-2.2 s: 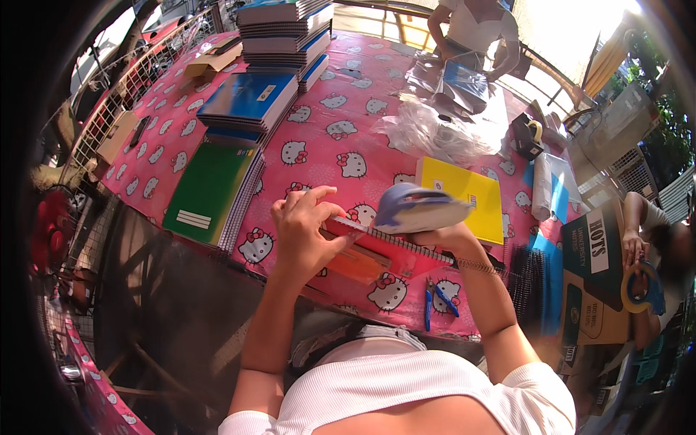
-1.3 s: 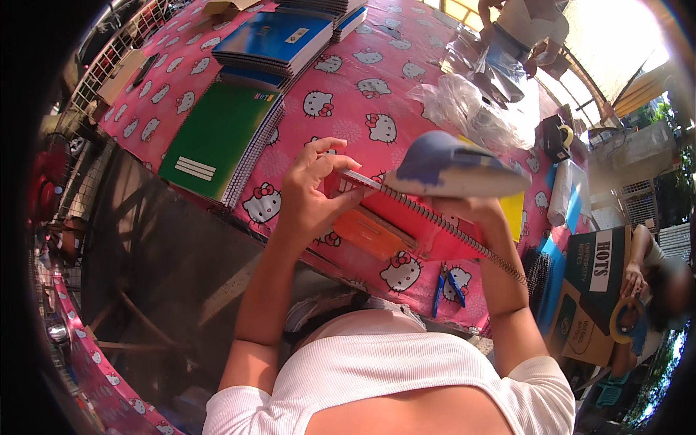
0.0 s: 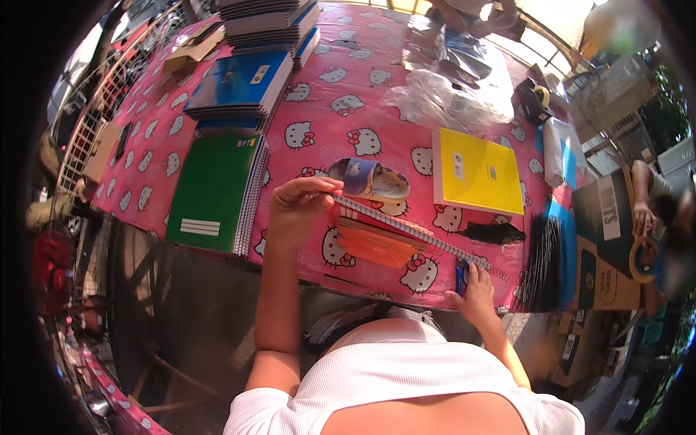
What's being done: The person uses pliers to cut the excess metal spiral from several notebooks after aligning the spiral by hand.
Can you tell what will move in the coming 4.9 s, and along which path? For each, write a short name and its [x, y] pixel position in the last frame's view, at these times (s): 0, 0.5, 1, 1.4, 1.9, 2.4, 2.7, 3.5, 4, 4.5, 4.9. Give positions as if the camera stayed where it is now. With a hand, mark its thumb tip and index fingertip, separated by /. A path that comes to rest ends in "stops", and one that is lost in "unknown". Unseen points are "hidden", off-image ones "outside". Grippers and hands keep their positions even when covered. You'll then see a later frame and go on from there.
red spiral notebook: [397, 231] [434, 225] [470, 240] [458, 233] [141, 185] [220, 197] [218, 190] stops
blue-handled cutting pliers: [461, 275] [462, 306] [476, 287] [443, 281] [451, 280] [453, 275] [454, 268] [477, 282] stops
yellow notebook: [480, 172] [480, 172] [480, 172] [480, 172] [480, 172] [480, 172] [480, 172] [480, 172] [494, 175] [506, 183] [479, 208]
left hand: [331, 198]/[328, 179] [391, 209]/[384, 189] [428, 235]/[435, 224] [418, 220]/[418, 206] [79, 78]/[97, 64] [251, 136]/[253, 133] [260, 137]/[263, 135] [316, 196]/[316, 177] [399, 235]/[403, 219] [427, 193]/[431, 157] [372, 201]/[363, 182]
right hand: [454, 285]/[471, 261] [442, 314]/[462, 290] [434, 295]/[467, 264] [441, 291]/[427, 280] [445, 284]/[462, 269] [447, 283]/[464, 267] [449, 279]/[466, 262] [447, 204]/[443, 195] [447, 197]/[443, 190] [477, 190]/[465, 172] [476, 228]/[516, 191]

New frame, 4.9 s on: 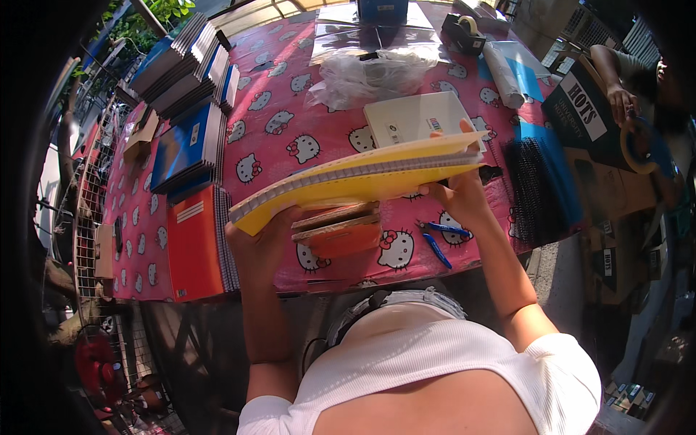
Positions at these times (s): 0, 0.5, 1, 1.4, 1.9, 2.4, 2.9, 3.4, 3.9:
yellow notebook: [357, 179] [344, 222] [329, 212] [329, 216] [333, 216] [339, 233] [340, 240] [332, 225] [327, 225]
black metal spiral coil: hidden hidden hidden hidden hidden hidden [418, 249] [418, 209] [407, 203]
left hand: [293, 210]/[279, 197] [280, 229]/[267, 214] [280, 230]/[244, 210] [319, 226]/[255, 224] [382, 203]/[381, 191] [395, 251]/[391, 239] [397, 265]/[391, 252] [386, 221]/[376, 209] [391, 217]/[380, 206]
right hand: [418, 189]/[447, 134] [399, 207]/[399, 188] [393, 221]/[390, 200] [386, 228]/[389, 208] [501, 154]/[501, 146] [434, 238]/[423, 224] [428, 254]/[418, 250] [432, 209]/[421, 189] [422, 211]/[417, 197]

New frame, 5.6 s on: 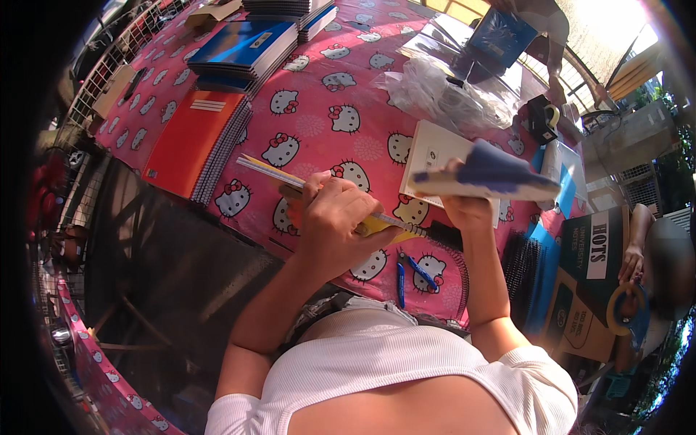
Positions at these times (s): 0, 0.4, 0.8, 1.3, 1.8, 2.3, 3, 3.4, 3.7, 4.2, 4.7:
blue slide sandal: [486, 177] [474, 195] [441, 177] [427, 176] [361, 168] [338, 159] [307, 135] [336, 145] [338, 165] stops
blue-handled cutting pliers: [410, 275] [410, 275] [410, 275] [410, 275] [410, 275] [410, 275] [410, 275] [410, 275] [410, 275] [436, 281] [441, 293]
yellow notebook: [332, 203] [343, 205] [332, 217] [319, 221] [399, 252] [378, 240] [285, 199] [301, 197] [338, 207] [353, 208] [299, 208]
black metal spiral coil: [455, 252] [465, 255] [460, 256] [436, 239] [427, 259] [405, 245] [350, 204] [333, 188] [340, 208] [362, 187] [308, 209]
left hand: [396, 231]/[378, 211] [393, 220]/[384, 196] [360, 214]/[353, 193] [339, 203]/[324, 180] [308, 188]/[293, 165] [295, 175]/[285, 151] [275, 155]/[269, 133] [276, 159]/[277, 135] [251, 153]/[257, 147] [268, 133]/[276, 126] [275, 137]/[278, 112]
right hand: [426, 206]/[423, 176] [433, 211]/[431, 190] [417, 200]/[412, 170] [407, 201]/[400, 167] [358, 194]/[350, 153] [357, 184]/[344, 154] [336, 165]/[326, 137] [369, 172]/[367, 137] [410, 243]/[433, 228] [419, 278]/[442, 279] [425, 298]/[438, 232]

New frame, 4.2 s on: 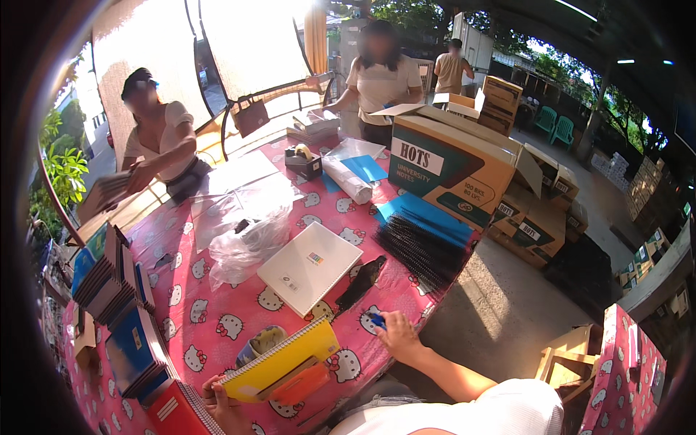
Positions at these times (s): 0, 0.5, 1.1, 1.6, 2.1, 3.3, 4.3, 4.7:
blue-handled cutting pliers: [376, 320] [303, 347] [282, 315] [368, 378] [377, 405] [360, 395] [359, 409] [272, 405]
yellow notebook: [281, 361] [278, 375] stops
black metal spiral coil: [274, 349] [268, 385] [268, 385] [268, 385] [268, 385] [268, 385] [268, 385] hidden
left hand: [214, 384]/[212, 377] [219, 382]/[202, 369] [230, 388]/[215, 379] [341, 407]/[346, 372] [350, 412]/[330, 375] [363, 418]/[340, 371] [366, 417]/[341, 371] [361, 408]/[328, 360]
right hand: [375, 330]/[383, 312] [334, 349]/[308, 324] [343, 270]/[282, 272] [448, 342]/[398, 311] [451, 394]/[410, 348] [441, 393]/[392, 338] [438, 406]/[389, 345] [397, 370]/[331, 316]

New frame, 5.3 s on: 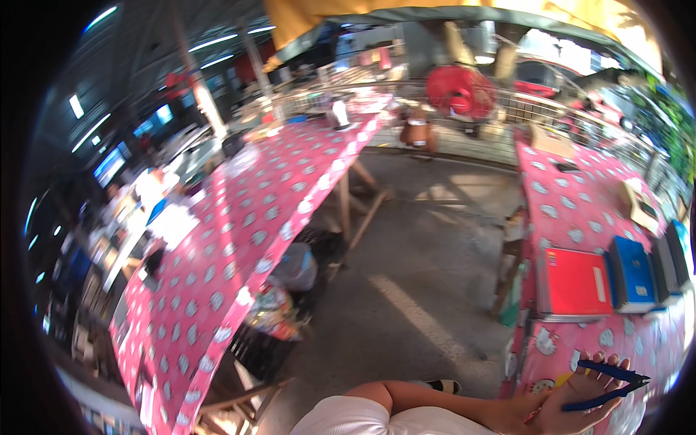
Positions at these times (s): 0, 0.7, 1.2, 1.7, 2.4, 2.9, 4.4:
blue-handled cutting pliers: [609, 385] [528, 401] [320, 372] [233, 341] [220, 329] [213, 332] [588, 433]
left hand: outside/[579, 406] outside/[523, 398] outside/[433, 392] [324, 412]/[362, 367] [304, 401]/[328, 355] [305, 406]/[332, 362] [544, 387]/[587, 356]
right hand: [613, 392]/[618, 357] [564, 386]/[557, 348] [408, 366]/[384, 330] [296, 329]/[271, 312] [271, 323]/[256, 306] [265, 326]/[251, 307] outside/[580, 416]

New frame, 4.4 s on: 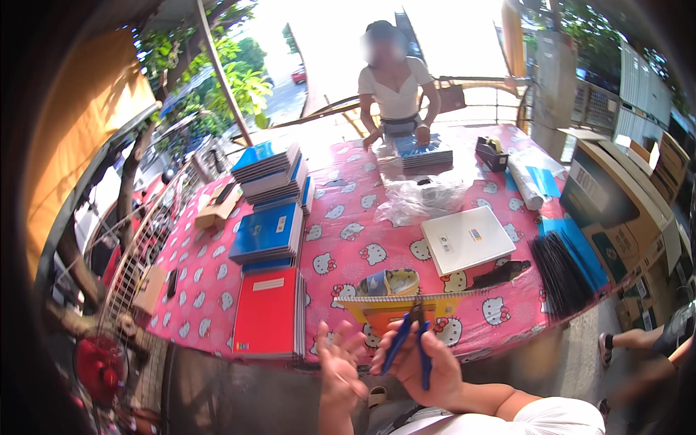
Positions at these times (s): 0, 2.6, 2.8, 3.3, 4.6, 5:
blue-handled cutting pliers: [411, 339] [479, 312] [499, 303] [487, 312] stops
yellow notebook: [408, 309] [395, 283] [336, 252] [265, 320] [257, 315] [257, 315]
black metal spiral coil: [408, 298] [375, 266] [298, 230] [231, 318] hidden hidden
left hand: [363, 390]/[329, 322] [363, 277]/[359, 271] [276, 280]/[274, 276] [230, 349]/[230, 349] [400, 309]/[380, 289] [420, 309]/[405, 293]
right hand: [429, 332]/[394, 323] [471, 318]/[483, 304] [492, 306]/[504, 295] [409, 307]/[419, 286] [443, 281]/[438, 276] [443, 272]/[434, 271]

